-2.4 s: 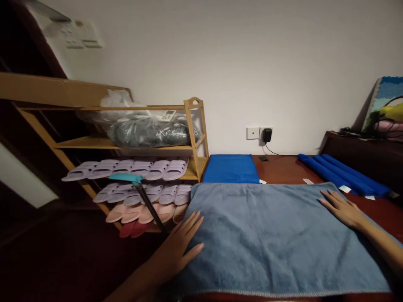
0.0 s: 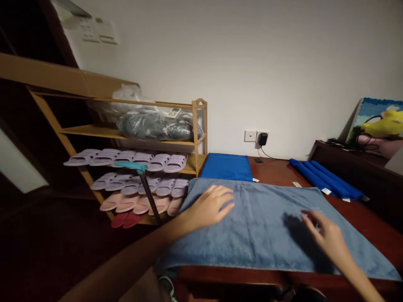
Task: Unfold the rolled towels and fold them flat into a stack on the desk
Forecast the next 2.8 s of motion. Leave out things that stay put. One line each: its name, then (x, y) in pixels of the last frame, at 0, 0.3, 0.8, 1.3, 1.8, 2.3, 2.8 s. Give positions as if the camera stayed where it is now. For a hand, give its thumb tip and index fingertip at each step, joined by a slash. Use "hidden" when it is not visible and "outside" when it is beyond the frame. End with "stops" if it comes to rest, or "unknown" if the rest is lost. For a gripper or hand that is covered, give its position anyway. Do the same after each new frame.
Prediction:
grey-blue towel: (261, 223) (264, 223) (260, 224) (256, 225) (253, 227) (251, 225) (255, 225)
left hand: (232, 205)/(236, 202) (252, 180)/(251, 181) (257, 181)/(256, 177) (275, 203)/(274, 191) (275, 202)/(273, 191) unknown
right hand: (303, 220)/(301, 215) (267, 285)/(270, 253) (285, 255)/(284, 229) (301, 191)/(303, 186) (292, 191)/(297, 184) (298, 191)/(302, 186) (323, 222)/(324, 210)

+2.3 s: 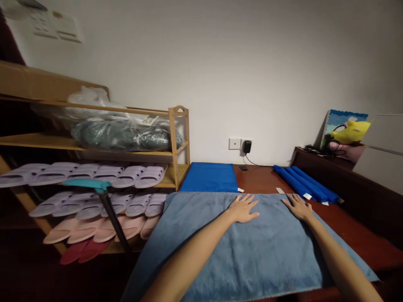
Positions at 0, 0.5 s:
right hand: (282, 199)/(286, 193) (307, 229)/(308, 216)

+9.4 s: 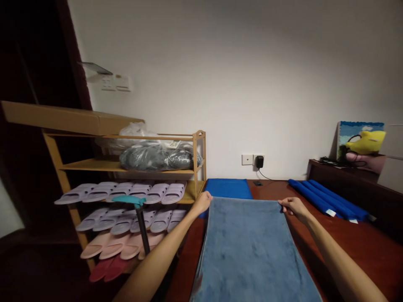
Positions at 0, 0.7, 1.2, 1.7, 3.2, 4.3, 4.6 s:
grey-blue towel: (251, 247) (247, 248) (247, 250) (247, 250) (247, 252) (252, 268) (254, 270)
left hand: (211, 197)/(211, 200) (228, 201)/(229, 194) (230, 230)/(237, 217) (201, 301)/(217, 281) (224, 272)/(230, 243) outside/(233, 294) (216, 265)/(225, 248)
right hand: (277, 201)/(283, 207) (257, 200)/(259, 193) (265, 229)/(259, 214) outside/(297, 278) (271, 269)/(264, 240) outside/(285, 284) (290, 249)/(283, 237)

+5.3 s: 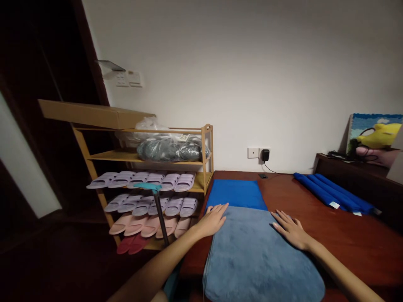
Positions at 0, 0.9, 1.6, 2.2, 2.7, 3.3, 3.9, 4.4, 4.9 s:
grey-blue towel: (255, 253) (260, 258) (261, 244) (246, 215) (247, 194) (241, 206) (241, 214) (240, 218) (240, 217)
left hand: (226, 218)/(229, 205) (222, 216)/(221, 215) (206, 202)/(203, 200) (192, 156)/(185, 156) (203, 146)/(199, 147) (215, 161)/(213, 163) (222, 177)/(220, 176) (228, 193)/(226, 188) (224, 228)/(228, 213)
right hand: (275, 224)/(272, 213) (287, 224)/(285, 220) (324, 218)/(324, 213) (320, 173)/(321, 168) (303, 155)/(306, 155) (270, 165)/(273, 171) (260, 182)/(261, 182) (249, 194)/(253, 188) (249, 189)/(251, 184)

